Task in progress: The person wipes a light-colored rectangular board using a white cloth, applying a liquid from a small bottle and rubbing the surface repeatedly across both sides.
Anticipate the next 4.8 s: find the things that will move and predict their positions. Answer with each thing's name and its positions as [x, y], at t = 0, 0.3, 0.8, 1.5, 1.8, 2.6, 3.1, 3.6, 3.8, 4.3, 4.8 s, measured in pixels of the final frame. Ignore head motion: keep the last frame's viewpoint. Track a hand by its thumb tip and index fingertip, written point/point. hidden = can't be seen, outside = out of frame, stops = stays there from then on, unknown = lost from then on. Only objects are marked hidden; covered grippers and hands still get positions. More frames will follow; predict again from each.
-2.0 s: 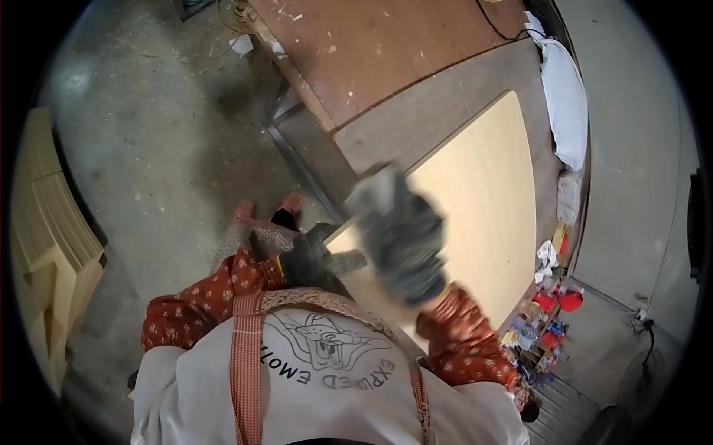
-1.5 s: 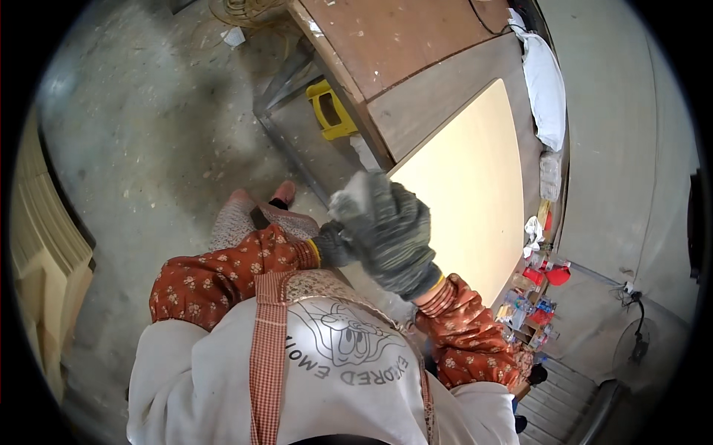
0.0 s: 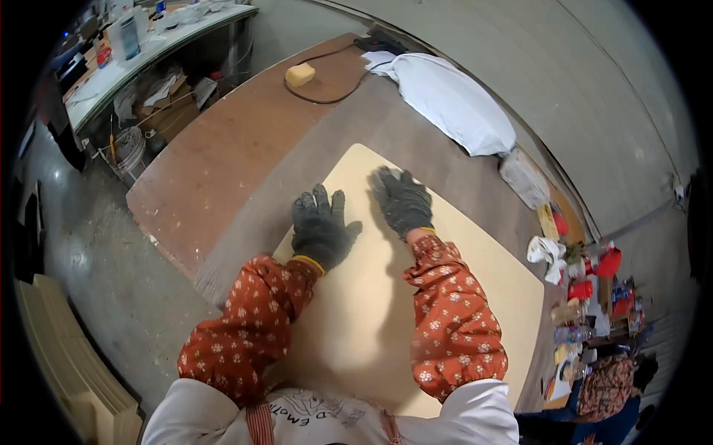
gray sandpaper piece: [380, 179] [357, 143] [346, 146] [383, 151] [361, 147] [399, 170] hidden hidden hidden hidden hidden
left hand: [353, 225]/[336, 194] [359, 230]/[341, 196] [365, 230]/[345, 197] [360, 226]/[341, 195] [356, 231]/[340, 197] [342, 225]/[328, 191] [336, 217]/[326, 186] [359, 231]/[358, 205] [380, 242]/[379, 215] [372, 240]/[373, 216] [388, 245]/[383, 219]
right hand: [373, 191]/[380, 172] [347, 150]/[353, 138] [339, 157]/[349, 142] [375, 153]/[382, 149] [351, 154]/[360, 141] [406, 186]/[421, 170] [408, 181]/[423, 174] [483, 231]/[486, 234] [475, 222]/[480, 224] [491, 238]/[496, 237] [499, 250]/[502, 251]

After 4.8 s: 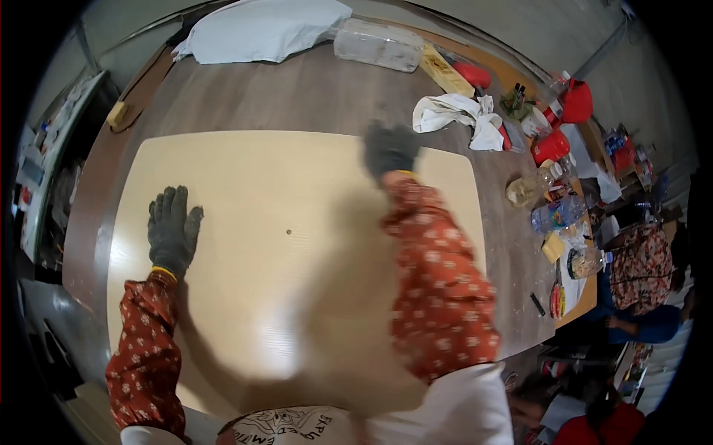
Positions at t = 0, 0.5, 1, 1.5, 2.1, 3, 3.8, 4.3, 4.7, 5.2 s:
white cloth: [458, 118] [458, 118] [458, 118] [458, 118] [458, 118] [458, 118] [458, 118] [458, 118] [427, 104] [346, 263]
gray sandpaper piece: hidden hidden [153, 139] hidden hidden [528, 263] hidden hidden hidden [531, 267]
left hand: [195, 212]/[180, 191] [213, 213]/[195, 190] [183, 204]/[199, 188] [236, 217]/[229, 192] [217, 214]/[208, 189] [179, 206]/[174, 199] [458, 313]/[458, 296] [356, 276]/[343, 249] [362, 282]/[348, 254] [377, 289]/[374, 267]
right hand: [373, 141]/[381, 140] [381, 141]/[399, 126] [156, 147]/[163, 131] [167, 144]/[172, 131] [403, 146]/[414, 137] [512, 279]/[535, 254] [506, 228]/[515, 201] [457, 144]/[471, 115] [443, 111]/[457, 95] [381, 281]/[370, 262]

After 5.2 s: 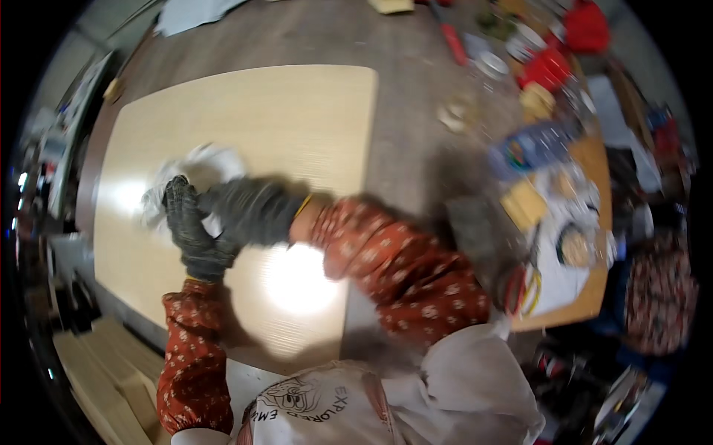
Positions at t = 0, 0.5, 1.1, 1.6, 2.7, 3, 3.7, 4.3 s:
white cloth: [192, 184] [199, 196] [206, 193] [197, 197] [192, 198] [191, 196] [185, 203] [189, 196]
thin black scraper blade: hidden [473, 263] [429, 301] [346, 188] [330, 155] [329, 152] [329, 163] [328, 152]
left hand: [239, 213]/[207, 187] [238, 195]/[227, 177] [250, 201]/[227, 169] [231, 197]/[221, 181] [225, 202]/[212, 187] [229, 203]/[213, 185] [220, 200]/[195, 183] [219, 196]/[190, 181]
right hand: [226, 203]/[210, 183] [466, 288]/[477, 267] [440, 318]/[437, 302] [358, 202]/[360, 182] [343, 168]/[339, 150] [344, 169]/[344, 153] [346, 178]/[343, 160] [335, 169]/[337, 159]

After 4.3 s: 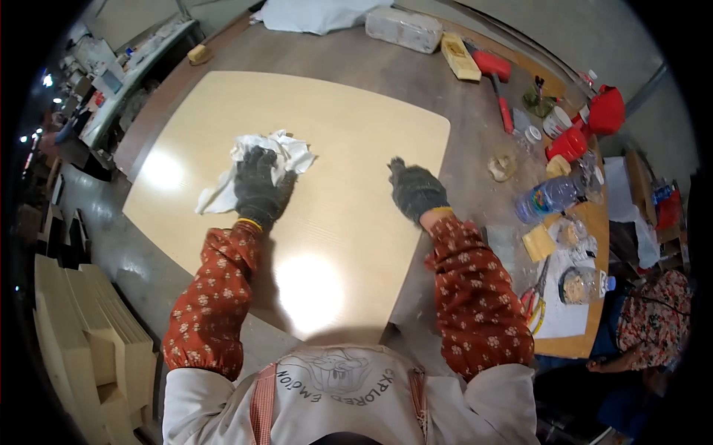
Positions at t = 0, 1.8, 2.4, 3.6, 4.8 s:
white cloth: [258, 164] [422, 161] [405, 190] [328, 178] [386, 170]
thin black scraper blade: [391, 166] [434, 243] [482, 284] stops
plastic bottle with blue label: [551, 196] [551, 196] [551, 196] [544, 189] [437, 192]
left hand: [284, 174]/[263, 153] [428, 188]/[436, 169] [373, 187]/[381, 172] [332, 193]/[326, 174] [376, 139]/[401, 133]
right hand: [391, 182]/[392, 176] [421, 253]/[439, 239] [417, 209]/[427, 196] [521, 184]/[559, 178] [419, 203]/[437, 174]

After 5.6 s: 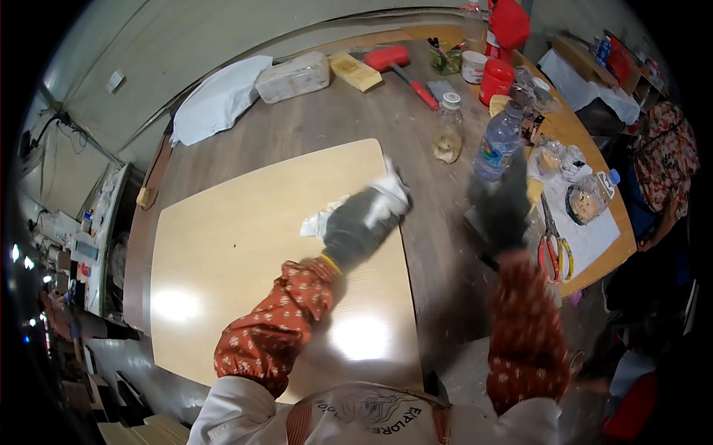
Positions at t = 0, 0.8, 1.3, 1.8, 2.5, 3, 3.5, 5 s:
white cloth: [368, 204] [376, 188] [348, 133] [381, 205] [192, 203] [225, 181] [217, 188] [236, 329]
left hand: [379, 215]/[366, 187] [389, 205]/[380, 176] [375, 140]/[365, 130] [392, 227]/[387, 200] [201, 201]/[192, 205] [237, 185]/[227, 183] [227, 190]/[216, 184] [248, 338]/[229, 312]
right hand: [462, 186]/[498, 162] [340, 324]/[338, 312] [341, 330]/[337, 322] [345, 334]/[339, 321] [347, 316]/[339, 304] [262, 285]/[251, 269] [275, 265]/[267, 250] [277, 255]/[272, 242]

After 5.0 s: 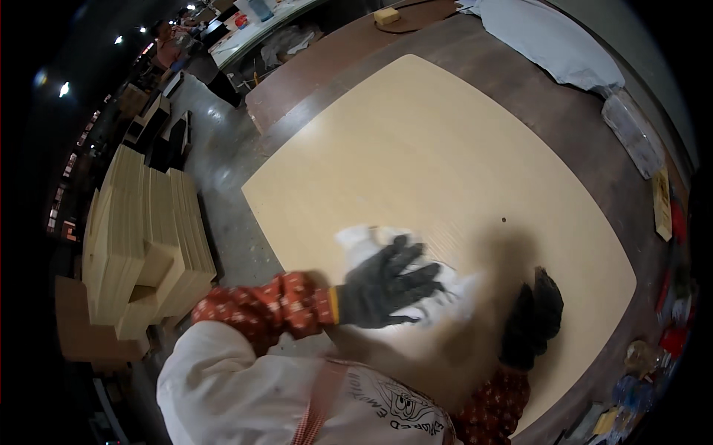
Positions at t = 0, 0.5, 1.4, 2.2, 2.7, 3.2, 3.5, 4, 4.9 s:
white cloth: [412, 278] [194, 188] [257, 162] [258, 184] [282, 220] [432, 379] [460, 432] [283, 206] [419, 275]
left hand: [412, 298]/[427, 258] [205, 184]/[211, 185] [265, 167]/[261, 166] [265, 201]/[247, 189] [292, 237]/[276, 217] [420, 400]/[426, 379] outside/[444, 421] [301, 209]/[296, 197] [420, 310]/[427, 274]
right hand: [531, 286]/[541, 272] [531, 287]/[541, 270] [534, 292]/[544, 276] [535, 282]/[547, 268] [534, 272]/[546, 258] [518, 342]/[526, 329] [535, 367]/[543, 353] [533, 372]/[540, 358] [543, 368]/[549, 360]

